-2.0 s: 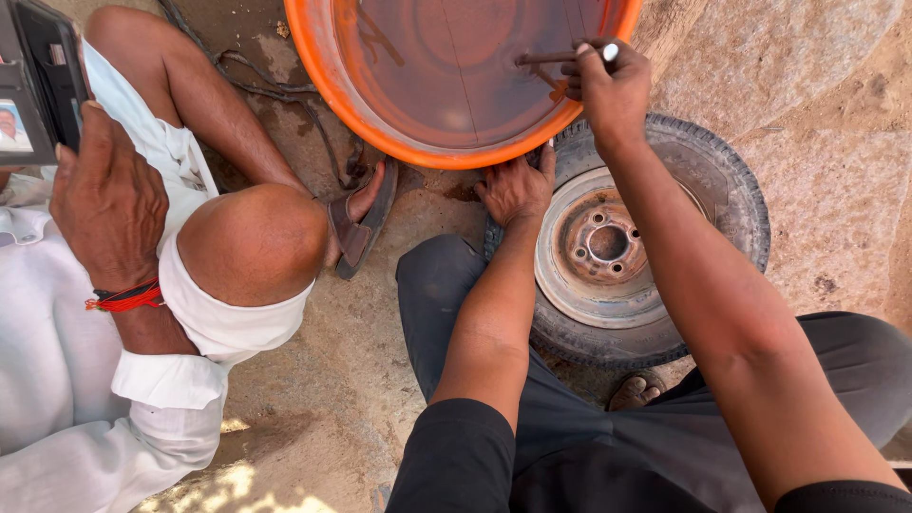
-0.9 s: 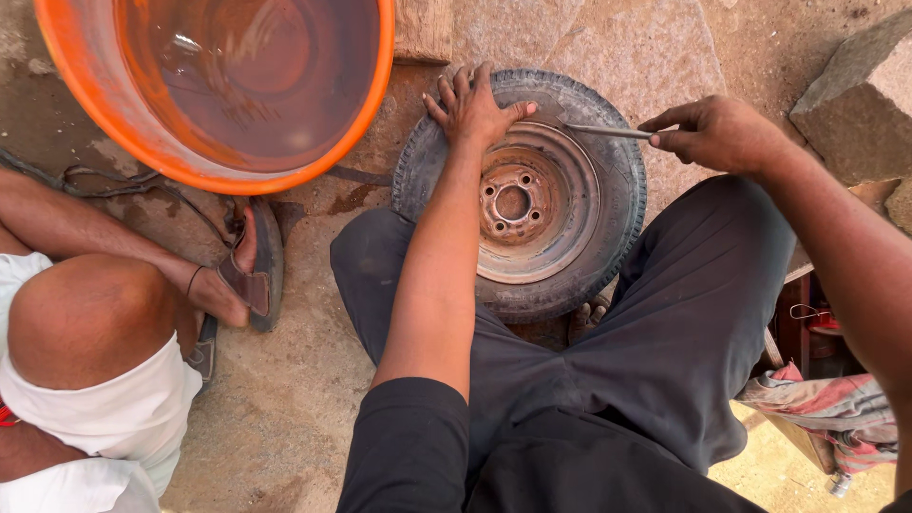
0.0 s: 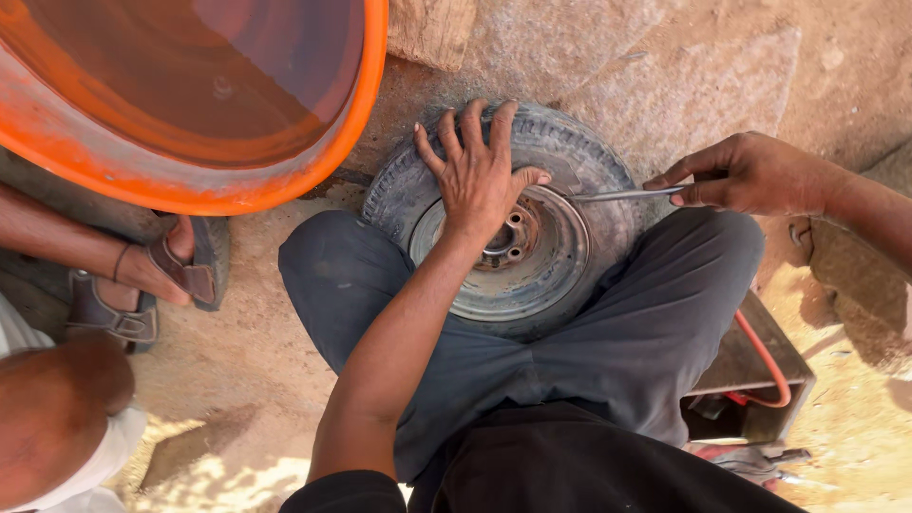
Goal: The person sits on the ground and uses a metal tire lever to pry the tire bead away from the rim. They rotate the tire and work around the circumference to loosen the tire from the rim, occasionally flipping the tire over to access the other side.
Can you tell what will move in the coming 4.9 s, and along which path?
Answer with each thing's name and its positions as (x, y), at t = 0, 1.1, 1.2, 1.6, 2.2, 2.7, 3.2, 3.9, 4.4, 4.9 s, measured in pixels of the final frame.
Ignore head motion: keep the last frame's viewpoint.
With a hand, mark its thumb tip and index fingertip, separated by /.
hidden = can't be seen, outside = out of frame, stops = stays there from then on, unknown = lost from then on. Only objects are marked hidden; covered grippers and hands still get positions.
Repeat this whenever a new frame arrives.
metal tire lever: (637, 194) (638, 175) (634, 170) (635, 168) (635, 207) (614, 163) (587, 142) (637, 249) (646, 221) (624, 220)
tire on rusty steel rim: (499, 228) (492, 205) (491, 204) (489, 202) (487, 204) (492, 214) (493, 217) (501, 229) (500, 225) (500, 222)
left hand: (548, 180)/(509, 107) (559, 181)/(520, 104) (561, 180)/(521, 103) (565, 184)/(525, 106) (557, 178)/(521, 99) (550, 177)/(527, 108) (547, 171)/(525, 104) (608, 143)/(561, 89) (634, 130)/(601, 83) (632, 124)/(600, 88)
right hand: (679, 205)/(656, 188) (680, 167)/(676, 167) (670, 156)/(665, 160) (661, 163)/(667, 169) (643, 228)/(655, 227) (656, 158)/(631, 153) (602, 144)/(588, 142) (666, 291)/(654, 259) (674, 226)/(653, 214) (621, 252)/(614, 245)

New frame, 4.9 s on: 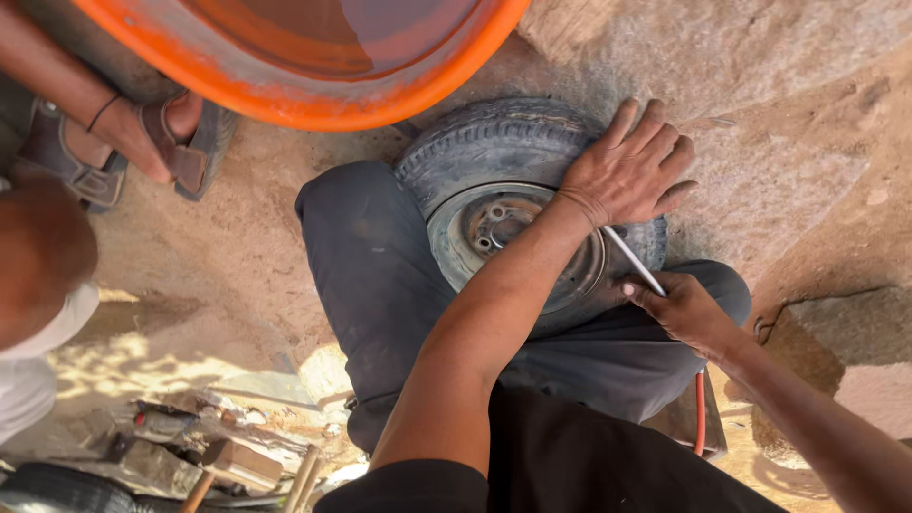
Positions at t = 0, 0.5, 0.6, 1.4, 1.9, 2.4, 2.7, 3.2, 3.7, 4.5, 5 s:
metal tire lever: (638, 266) (658, 306) (655, 305) (676, 253) (673, 263) (673, 260) (661, 277) (694, 242) (691, 245) (671, 220) (675, 197)
left hand: (691, 185)/(678, 137) (685, 184)/(661, 143) (686, 183)/(661, 142) (686, 179)/(651, 161) (689, 183)/(651, 165) (688, 184)/(647, 172) (685, 182)/(651, 165) (692, 191)/(667, 145) (657, 151)/(638, 113) (652, 150)/(637, 127) (654, 157)/(640, 129)
right hand: (625, 295)/(618, 284) (689, 354)/(681, 314) (680, 352)/(671, 311) (703, 273)/(686, 258) (692, 279)/(687, 263) (694, 280)/(682, 261) (686, 284)/(683, 260) (840, 234)/(801, 229) (840, 233)/(840, 208) (817, 221)/(814, 200) (820, 189)/(805, 162)

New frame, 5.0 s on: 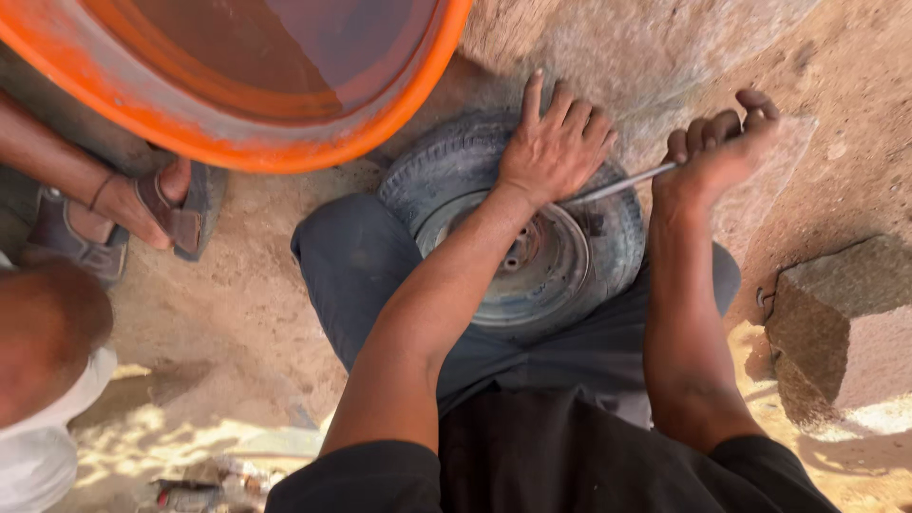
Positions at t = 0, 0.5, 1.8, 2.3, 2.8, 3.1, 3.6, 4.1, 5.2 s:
metal tire lever: (641, 177) (636, 246) (627, 210) (607, 219) (638, 317) (639, 315) (654, 267) (642, 282) (646, 289)
left hand: (613, 143)/(594, 119) (613, 141)/(595, 121) (622, 140)/(594, 121) (620, 139)/(605, 113) (620, 138)/(603, 112) (598, 276)/(535, 216) (617, 274)/(545, 225) (618, 270)/(551, 235) (604, 289)/(553, 242)
right hand: (772, 143)/(751, 121) (737, 257)/(720, 223) (642, 236)/(624, 216) (620, 230)/(609, 201) (650, 345)/(646, 308) (655, 344)/(654, 310) (673, 290)/(658, 268) (660, 298)/(654, 278) (659, 310)/(649, 294)

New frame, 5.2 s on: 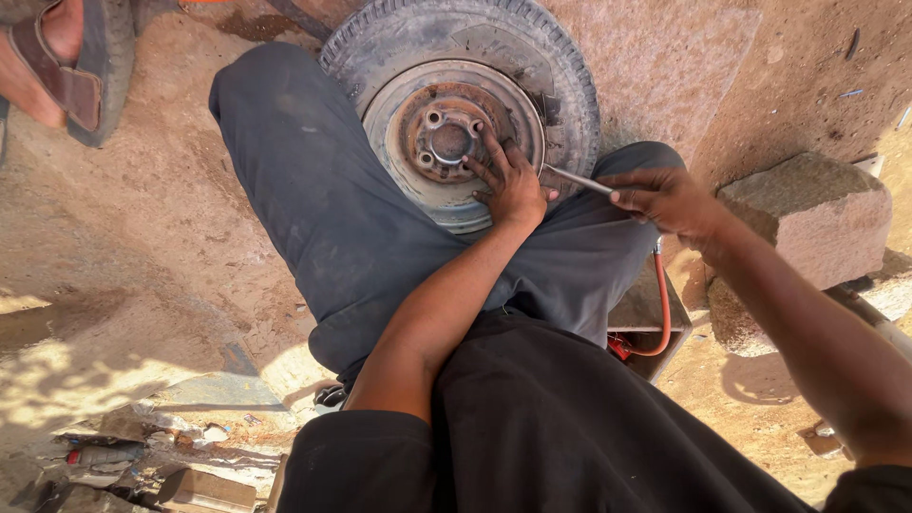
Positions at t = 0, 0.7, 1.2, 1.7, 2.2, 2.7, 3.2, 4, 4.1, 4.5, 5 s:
metal tire lever: (596, 185) (569, 239) (601, 157) (586, 166) (577, 127) (571, 81) (559, 92) (552, 107) (526, 132) (597, 158) (597, 105)
tire on rusty steel rim: (456, 125) (458, 121) (459, 124) (460, 124) (460, 122) (462, 129) (460, 125) (451, 107) (454, 107) (457, 123) (457, 107)
left hand: (555, 194)/(505, 143) (546, 184)/(504, 131) (592, 28)/outside (582, 34)/outside (583, 32)/outside (581, 33)/outside outside outside outside outside outside
right hand: (608, 203)/(599, 192) (572, 263)/(575, 232) (618, 176)/(605, 155) (606, 178)/(595, 155) (595, 133)/(581, 112) (590, 95)/(600, 88) (583, 128)/(564, 87) (562, 128)/(560, 125) (531, 148)/(536, 147) (611, 194)/(610, 161) (624, 111)/(601, 105)

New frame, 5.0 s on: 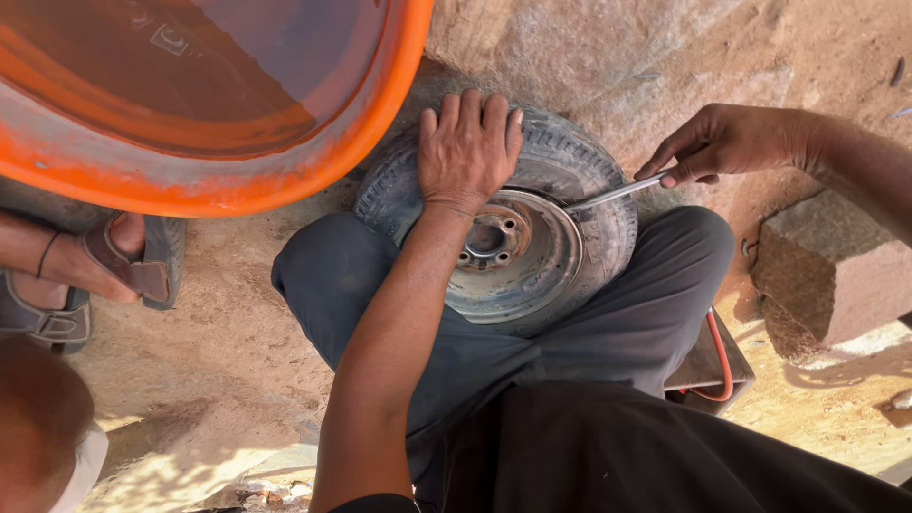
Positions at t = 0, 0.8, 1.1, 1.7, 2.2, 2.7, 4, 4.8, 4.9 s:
metal tire lever: (630, 188) (622, 197) (622, 201) (614, 190) (619, 189) (596, 166) (644, 242) (576, 133) (574, 129)
tire on rusty steel rim: (493, 228) (493, 231) (493, 230) (493, 228) (489, 224) (491, 230) (495, 238) (491, 255) (491, 249)
left hand: (517, 112)/(492, 112) (519, 113)/(495, 116) (520, 113)/(497, 116) (521, 117)/(498, 118) (523, 116)/(499, 119) (523, 115)/(500, 116) (519, 109)/(496, 114) (525, 103)/(500, 92) (518, 120)/(491, 101)
right hand: (660, 196)/(633, 185) (659, 221)/(639, 208) (648, 216)/(631, 203) (649, 195)/(651, 191) (641, 178)/(662, 175) (623, 166)/(651, 160) (660, 260)/(676, 263) (587, 166)/(622, 134) (574, 159)/(605, 125)

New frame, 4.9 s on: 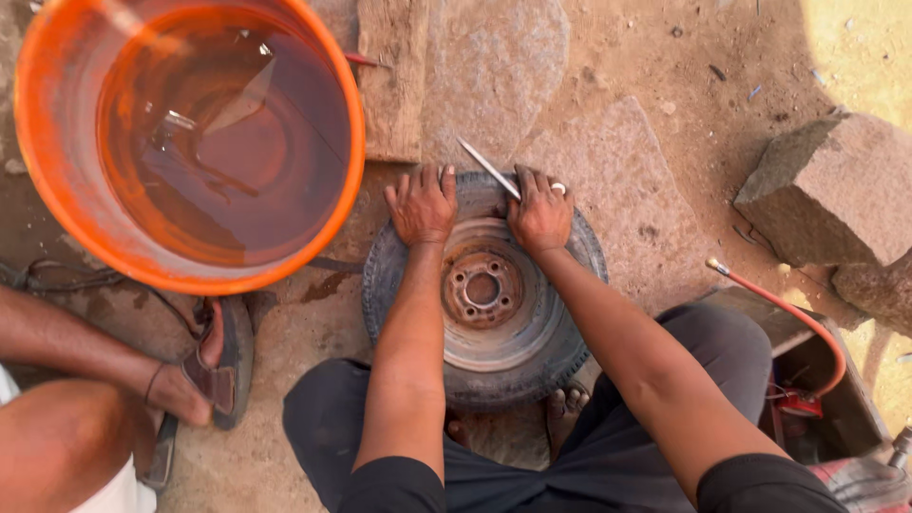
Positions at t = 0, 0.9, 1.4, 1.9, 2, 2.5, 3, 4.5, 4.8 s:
metal tire lever: (497, 175) (662, 175) (633, 247) (629, 255) (625, 250) (622, 240) (621, 243) (595, 207) (600, 205)
tire on rusty steel rim: (483, 289) (499, 276) (500, 276) (501, 261) (500, 254) (492, 241) (490, 243) (491, 252) (491, 253)
left hand: (449, 174)/(431, 176) (503, 196)/(468, 140) (471, 163)/(430, 147) (467, 173)/(443, 182) (468, 173)/(445, 184) (470, 172)/(448, 180) (470, 171)/(449, 180) (587, 167)/(555, 141) (587, 169)/(557, 145)
right hand: (509, 195)/(517, 164) (620, 206)/(627, 210) (653, 260)/(635, 239) (651, 267)/(626, 249) (655, 257)/(631, 246) (648, 243)/(637, 238) (639, 245)/(639, 246) (622, 198)/(601, 206) (615, 198)/(602, 205)

